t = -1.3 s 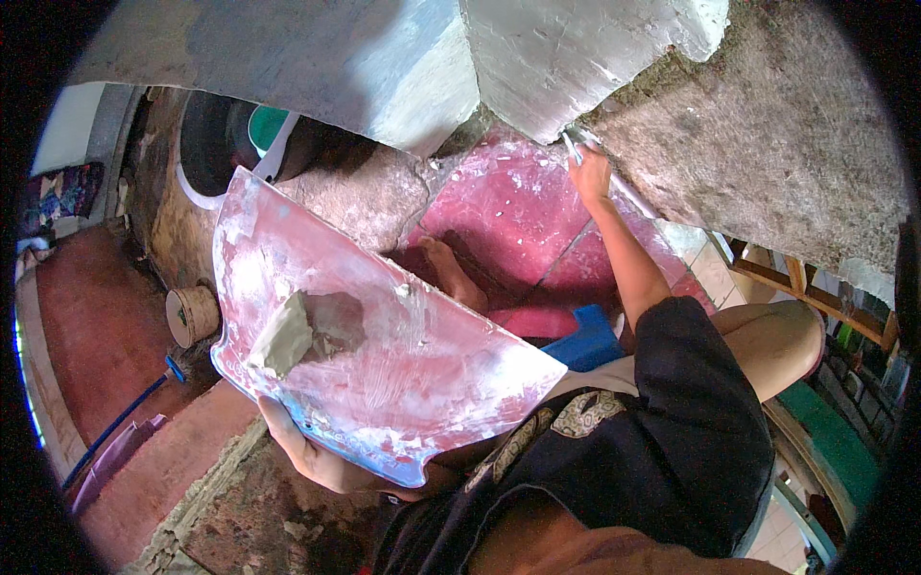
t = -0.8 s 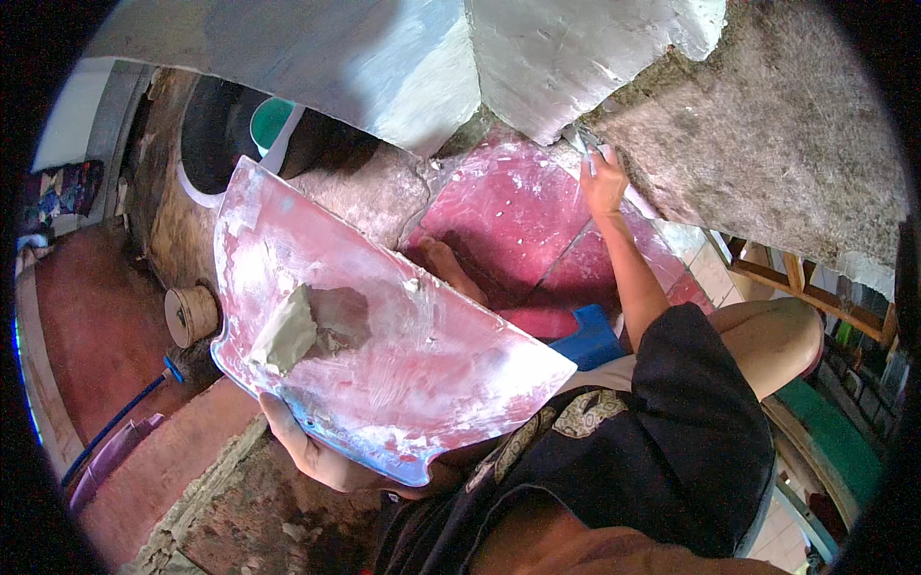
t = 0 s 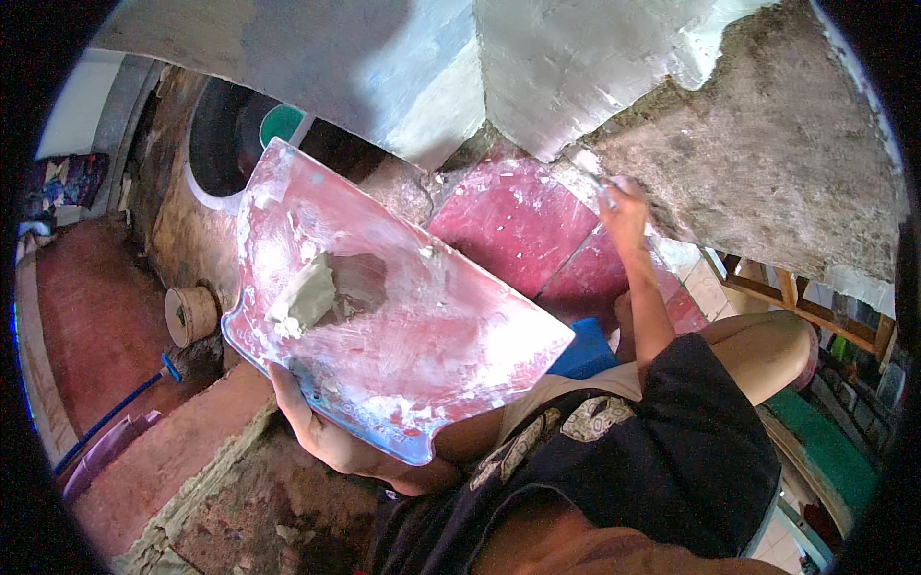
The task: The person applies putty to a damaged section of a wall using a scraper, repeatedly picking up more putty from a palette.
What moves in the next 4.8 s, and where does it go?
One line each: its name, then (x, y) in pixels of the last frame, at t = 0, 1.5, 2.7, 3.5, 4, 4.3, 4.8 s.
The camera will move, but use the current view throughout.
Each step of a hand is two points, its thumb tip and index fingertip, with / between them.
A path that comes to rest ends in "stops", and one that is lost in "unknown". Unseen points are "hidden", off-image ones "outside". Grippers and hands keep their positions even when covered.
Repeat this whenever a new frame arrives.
pink plastic putty palette: (377, 309) (475, 348) (417, 322) (471, 365) (475, 377) (465, 370) (490, 402)
flat metal putty scraper: (606, 188) (585, 285) (567, 285) (650, 173) (543, 167) (576, 215) (623, 157)
left hand: (288, 380)/(278, 346) (377, 348)/(403, 314) (321, 343)/(347, 316) (368, 374)/(397, 332) (368, 374)/(399, 336) (363, 368)/(397, 332) (405, 389)/(427, 355)
right hand: (603, 193)/(603, 183) (617, 269)/(591, 235) (614, 292)/(599, 278) (649, 205)/(608, 206) (539, 166)/(501, 168) (593, 195)/(566, 189) (643, 120)/(620, 81)

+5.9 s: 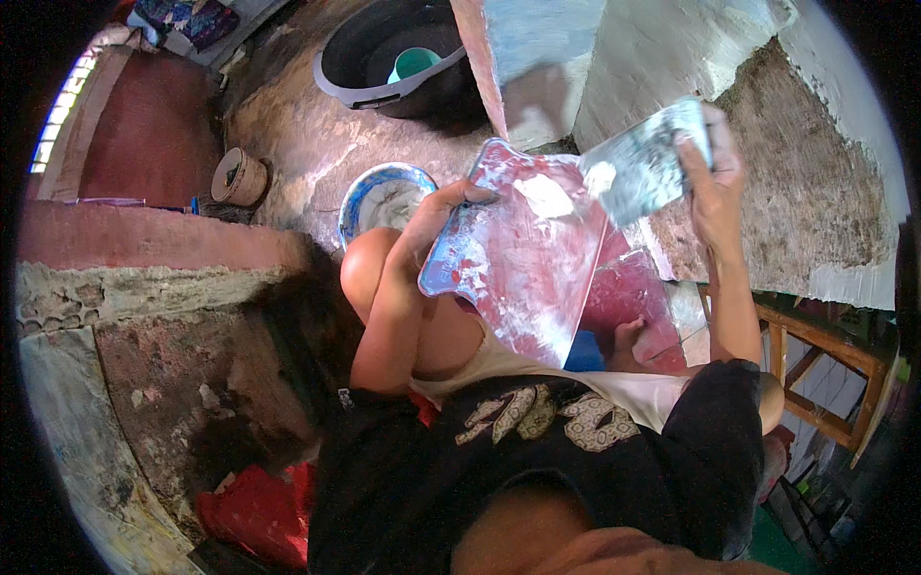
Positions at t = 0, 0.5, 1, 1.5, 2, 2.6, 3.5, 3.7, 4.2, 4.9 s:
pink plastic putty palette: (521, 247) (532, 266) (526, 268) (518, 249) (526, 227) (528, 221) (524, 214) (503, 195) (417, 168) (423, 186)
flat metal putty scraper: (645, 162) (626, 196) (605, 206) (591, 220) (617, 187) (623, 168) (625, 187) (628, 196) (588, 224) (611, 213)
left hand: (485, 193)/(506, 198) (504, 203)/(520, 209) (504, 206)/(522, 211) (484, 194)/(504, 198) (478, 188)/(497, 188) (472, 187)/(496, 184) (457, 184)/(483, 172) (430, 172)/(453, 162) (355, 172)/(373, 157) (363, 175)/(379, 168)
right hand: (669, 145)/(668, 122) (654, 196)/(653, 162) (613, 214)/(598, 188) (597, 230)/(580, 203) (627, 173)/(619, 147) (634, 149)/(616, 145) (640, 162)/(630, 146) (648, 173)/(638, 158) (597, 234)/(590, 228) (624, 216)/(621, 214)

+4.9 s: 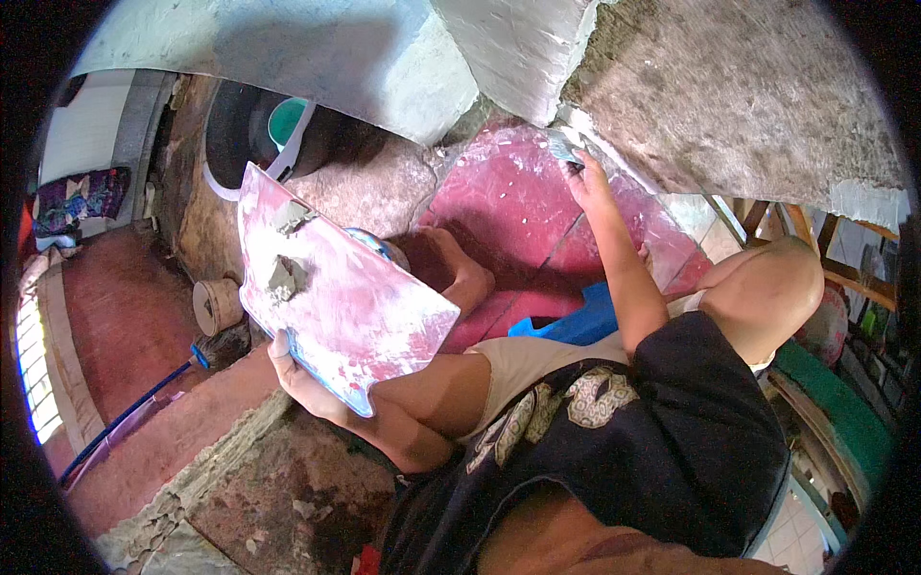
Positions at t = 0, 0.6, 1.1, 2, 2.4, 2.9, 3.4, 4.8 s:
pink plastic putty palette: (338, 292) (340, 294) (347, 286) (355, 293) (357, 288) stops
flat metal putty scraper: (564, 152) (579, 150) (586, 138) (582, 146) (596, 133) (566, 158) (587, 125) (583, 125)
right hand: (580, 150)/(576, 147) (592, 147)/(588, 147) (600, 140)/(598, 140) (594, 148)/(589, 146) (607, 132)/(604, 130) (590, 156)/(585, 153) (607, 133)/(601, 129) (602, 125)/(593, 119)

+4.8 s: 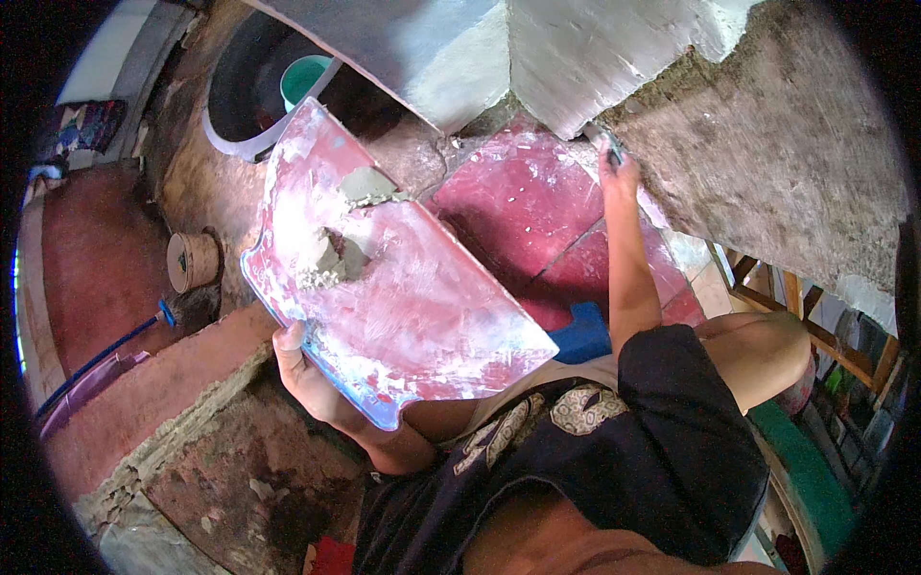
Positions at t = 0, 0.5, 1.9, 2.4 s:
pink plastic putty palette: (378, 276) (389, 272) (390, 282) (363, 303)
flat metal putty scraper: (610, 147) (602, 163) (653, 169) hidden
left hand: (294, 323)/(309, 291) (295, 328)/(314, 292) (289, 347)/(304, 303) (262, 361)/(267, 338)
right hand: (628, 151)/(621, 143) (618, 165)/(612, 159) (657, 175)/(650, 168) (598, 233)/(600, 213)

